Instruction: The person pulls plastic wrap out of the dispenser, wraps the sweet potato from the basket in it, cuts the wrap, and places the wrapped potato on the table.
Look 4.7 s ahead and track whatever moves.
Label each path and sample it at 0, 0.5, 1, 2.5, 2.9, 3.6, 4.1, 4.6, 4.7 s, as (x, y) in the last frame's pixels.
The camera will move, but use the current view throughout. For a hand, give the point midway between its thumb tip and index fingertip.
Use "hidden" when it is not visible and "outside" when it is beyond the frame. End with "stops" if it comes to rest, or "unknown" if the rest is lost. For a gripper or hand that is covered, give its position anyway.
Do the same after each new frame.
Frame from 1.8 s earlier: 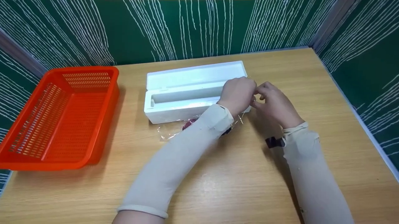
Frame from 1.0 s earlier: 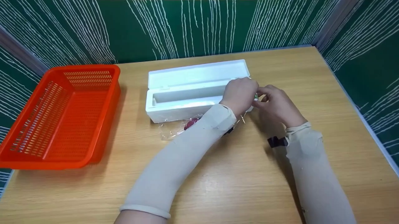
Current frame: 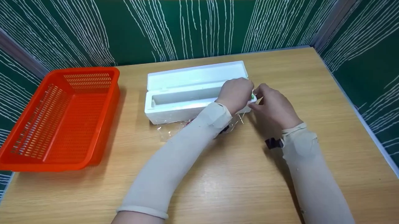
green slide cutter: (254, 96) (253, 97) (252, 97) (250, 97) (247, 97) (245, 97) stops
left hand: (257, 94) (257, 94) (256, 93) (253, 93) (250, 93) (248, 93) stops

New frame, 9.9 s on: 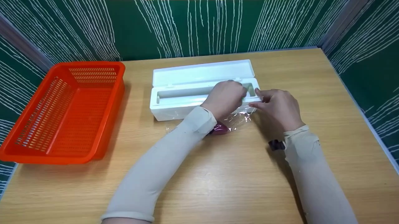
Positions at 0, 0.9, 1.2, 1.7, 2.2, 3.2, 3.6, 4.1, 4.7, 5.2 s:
left hand: (250, 96) (248, 96) (246, 96) (242, 96) (242, 95) (240, 96) (231, 98) (228, 97) stops

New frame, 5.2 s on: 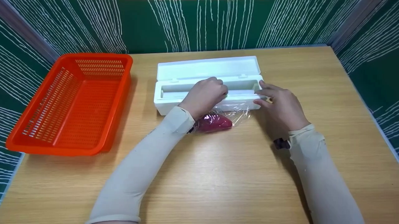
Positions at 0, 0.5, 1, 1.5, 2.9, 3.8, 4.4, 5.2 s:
left hand: (234, 94) (232, 94) (226, 94) (224, 94) (214, 95) (205, 95) (201, 95) (193, 97)

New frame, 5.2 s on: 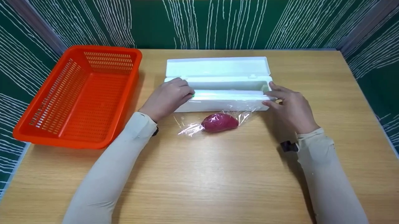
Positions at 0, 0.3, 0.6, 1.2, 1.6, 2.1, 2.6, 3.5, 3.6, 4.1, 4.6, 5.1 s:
green slide cutter: (193, 95) (185, 95) (181, 95) (173, 95) (168, 95) stops
clear plastic wrap sheet: (215, 118) (215, 118) (215, 118) (215, 118) (215, 118) (215, 118) (225, 116) stops
left hand: (202, 95) (195, 95) (187, 95) (179, 94) (179, 92) (210, 112) (222, 120) (225, 118) (225, 117) (224, 116) (224, 115) (223, 112)
right hand: (272, 98) (273, 97) (272, 98) (272, 97) (272, 98) (272, 98) (271, 98) (270, 101) (271, 100) (269, 111) (258, 116) (251, 124)

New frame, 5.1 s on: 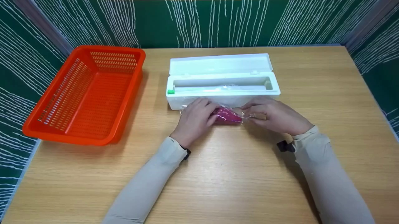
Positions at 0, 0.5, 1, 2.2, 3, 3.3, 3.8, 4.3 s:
left hand: (226, 109) (230, 109) (229, 112) (226, 114) (233, 116) stops
right hand: (254, 120) (255, 121) (256, 123) (237, 114) (236, 119) (235, 118) (243, 121) (243, 122)

